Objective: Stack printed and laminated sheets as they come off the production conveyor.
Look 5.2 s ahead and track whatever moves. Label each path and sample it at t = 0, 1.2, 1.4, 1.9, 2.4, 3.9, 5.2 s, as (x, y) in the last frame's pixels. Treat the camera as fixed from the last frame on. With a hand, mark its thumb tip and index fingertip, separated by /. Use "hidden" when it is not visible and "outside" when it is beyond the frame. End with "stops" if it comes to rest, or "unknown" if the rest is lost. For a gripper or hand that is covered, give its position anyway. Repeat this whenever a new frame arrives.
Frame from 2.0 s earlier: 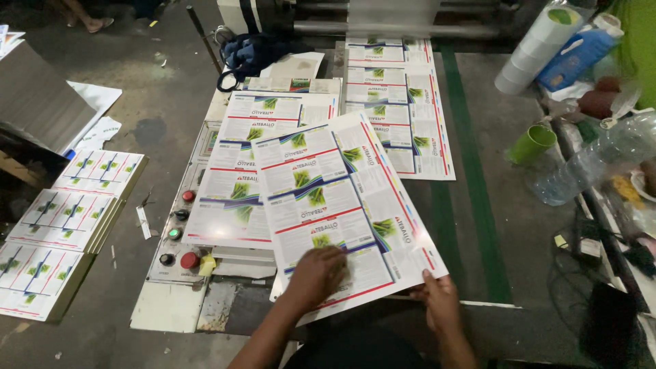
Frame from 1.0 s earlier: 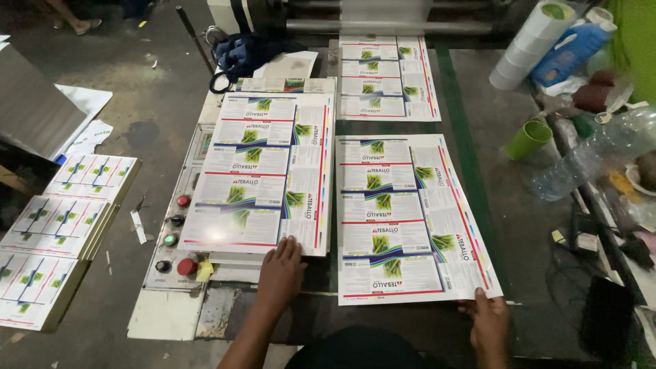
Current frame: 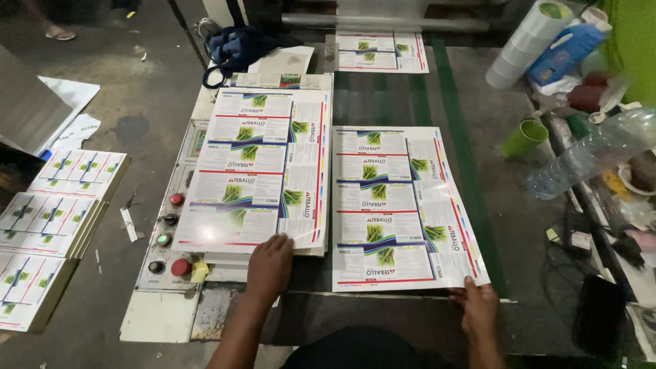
printed label sheet: (404, 205) (389, 46) (389, 46) (389, 46) (389, 46) hidden hidden
printed label sheet: (258, 167) (289, 128) (323, 110) (387, 158) (392, 140) (373, 47) (373, 47)
printed label sheet: hidden hidden (262, 140) (262, 140) (262, 140) (372, 178) (379, 44)
printed label sheet: hidden hidden hidden hidden hidden (250, 171) (278, 174)
left hand: (287, 252)/(289, 240) (287, 236)/(285, 225) (334, 226)/(336, 213) (341, 240)/(339, 225) (314, 255)/(309, 236) (317, 265)/(303, 234) (347, 247)/(346, 242)
right hand: (468, 277)/(466, 272) (419, 146)/(426, 142) (375, 214)/(367, 206) (439, 229)/(443, 217) (433, 202)/(434, 194) (466, 241)/(465, 232) (368, 253)/(366, 240)

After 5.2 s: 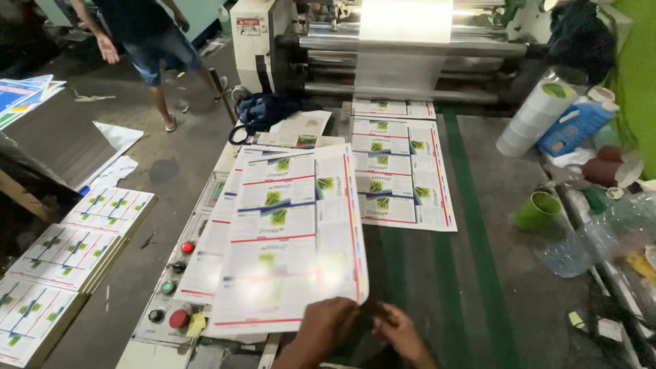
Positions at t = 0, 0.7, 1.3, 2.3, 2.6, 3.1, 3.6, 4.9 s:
printed label sheet: (292, 236) (412, 248) (400, 224) (358, 164) (358, 164) (358, 164) (358, 164) hidden
printed label sheet: (208, 241) (208, 241) (272, 222) (293, 286) (346, 296) (402, 298) (398, 235) (401, 160)
printed label sheet: hidden hidden hidden (156, 249) (156, 249) (156, 249) (247, 241) hidden
left hand: (355, 315)/(355, 309) (322, 321)/(315, 291) (296, 305)/(296, 304) outside/(360, 364) (299, 345)/(300, 331) (269, 325)/(273, 310) (255, 312)/(254, 306) (283, 312)/(282, 291)
right hand: (378, 319)/(377, 304) (459, 340)/(459, 333) (438, 295)/(437, 289) (385, 358)/(384, 346) (448, 368)/(447, 363) outside (428, 296)/(427, 289) unknown

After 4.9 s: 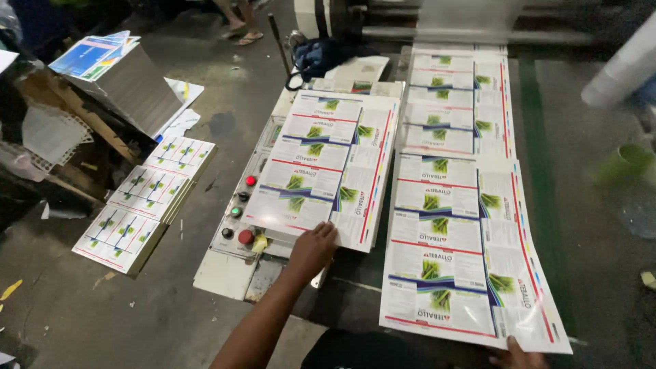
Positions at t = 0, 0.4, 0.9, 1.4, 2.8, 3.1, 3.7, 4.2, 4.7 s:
printed label sheet: hidden (465, 249) (463, 186) (464, 63) (464, 63) (464, 63) (464, 63) (464, 63) hidden
printed label sheet: (328, 164) (336, 174) (331, 179) (327, 181) (455, 189) (463, 178) (463, 87) stops
printed label sheet: hidden hidden hidden (332, 167) (332, 167) (332, 167) (336, 162) (392, 203) (462, 230)
left hand: (333, 249)/(333, 231) (337, 241)/(340, 237) (334, 254)/(335, 247) (351, 257)/(352, 251) (371, 261)/(369, 240) (344, 254)/(346, 238) (354, 245)/(355, 232) (368, 258)/(369, 246) (341, 255)/(339, 231)

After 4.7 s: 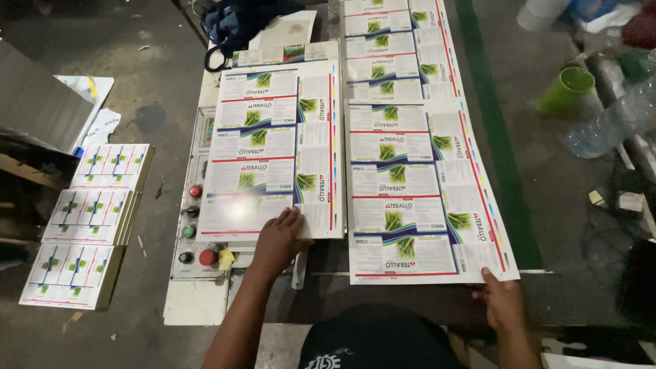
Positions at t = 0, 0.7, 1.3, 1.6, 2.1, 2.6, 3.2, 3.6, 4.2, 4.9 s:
printed label sheet: (424, 189) (421, 154) (428, 57) (428, 57) (428, 57) (428, 57) (428, 57) (428, 57) hidden hidden
printed label sheet: (272, 151) (279, 164) (323, 212) (371, 210) (446, 208) (436, 193) (433, 155) stops
printed label sheet: hidden hidden (246, 161) (246, 161) (246, 161) (291, 180) (307, 231) (348, 222) (429, 204) (414, 191)
printed label sheet: hidden hidden hidden hidden hidden hidden (219, 198) (219, 198) (219, 198) (250, 185)
left hand: (308, 241)/(299, 216) (304, 233)/(305, 227) (386, 281)/(382, 268) (337, 250)/(335, 241) (308, 242)/(305, 222) (294, 223)/(294, 220) (351, 259)/(351, 253) (368, 270)/(364, 261) (310, 242)/(308, 227) (313, 240)/(312, 236)
right hand: (483, 271)/(486, 261) (462, 218)/(463, 214) (387, 270)/(379, 262) (438, 261)/(436, 255) (494, 281)/(497, 273) (468, 254)/(467, 248) (420, 260)/(417, 249) (424, 260)/(421, 252) (496, 270)/(497, 262) (474, 255)/(474, 249)

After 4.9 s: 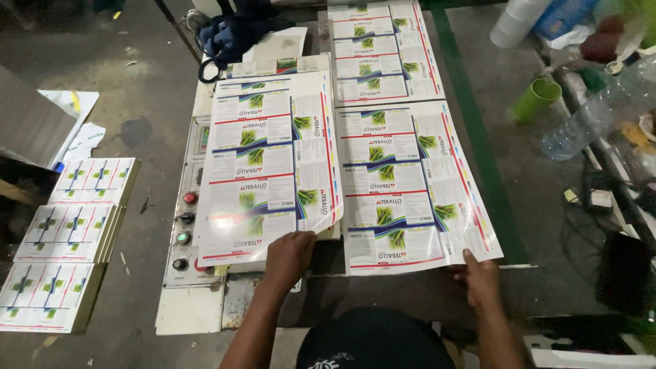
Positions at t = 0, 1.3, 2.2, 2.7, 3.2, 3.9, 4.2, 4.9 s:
printed label sheet: (412, 187) (412, 133) outside outside outside outside outside hidden
printed label sheet: (271, 172) (293, 148) (351, 55) (379, 115) (410, 110) (432, 42) stops
printed label sheet: hidden hidden (258, 117) (258, 117) (258, 117) (309, 104) (370, 165) (462, 184)
left hand: (314, 241)/(312, 238) (321, 244)/(318, 241) (357, 227)/(355, 220) (340, 235)/(339, 220) (315, 236)/(308, 222) (318, 217)/(318, 206) (388, 253)/(386, 239) (325, 242)/(310, 217)
right hand: (467, 253)/(466, 248) (454, 198)/(454, 192) (385, 216)/(377, 205) (442, 211)/(439, 207) (460, 189)/(459, 185) (413, 195)/(410, 190) (391, 240)/(380, 235) (489, 243)/(488, 236)

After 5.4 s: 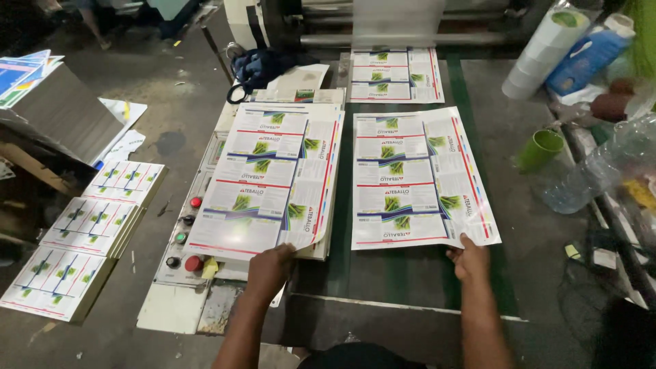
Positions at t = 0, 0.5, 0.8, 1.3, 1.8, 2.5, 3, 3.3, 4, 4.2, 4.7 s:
printed label sheet: (418, 176) (406, 136) (398, 111) (417, 45) (417, 45) (417, 45) (417, 45) (417, 45) hidden hidden hidden
printed label sheet: (269, 179) (273, 173) (275, 168) (289, 162) (377, 191) (400, 147) (400, 71) stops
printed label sheet: hidden hidden hidden (282, 128) (282, 128) (300, 137) (364, 107) (359, 188) (422, 188) (411, 174) (404, 145)
printed label sheet: hidden hidden hidden hidden hidden hidden (279, 138) (279, 138) (279, 138) (279, 138) (303, 126)
left hand: (291, 256)/(293, 251) (291, 260)/(292, 250) (293, 262)/(293, 251) (315, 245)/(317, 230) (341, 258)/(336, 239) (298, 251)/(298, 244) (330, 252)/(328, 248) (390, 285)/(383, 282) (316, 255)/(286, 228) (306, 257)/(290, 236) (295, 250)/(293, 242)
right hand: (464, 235)/(467, 228) (439, 199)/(441, 193) (427, 167)/(428, 163) (389, 219)/(385, 212) (434, 257)/(435, 251) (441, 200)/(442, 196) (398, 247)/(397, 235) (374, 295)/(373, 281) (459, 270)/(461, 266) (444, 255)/(446, 250) (430, 220)/(427, 218)

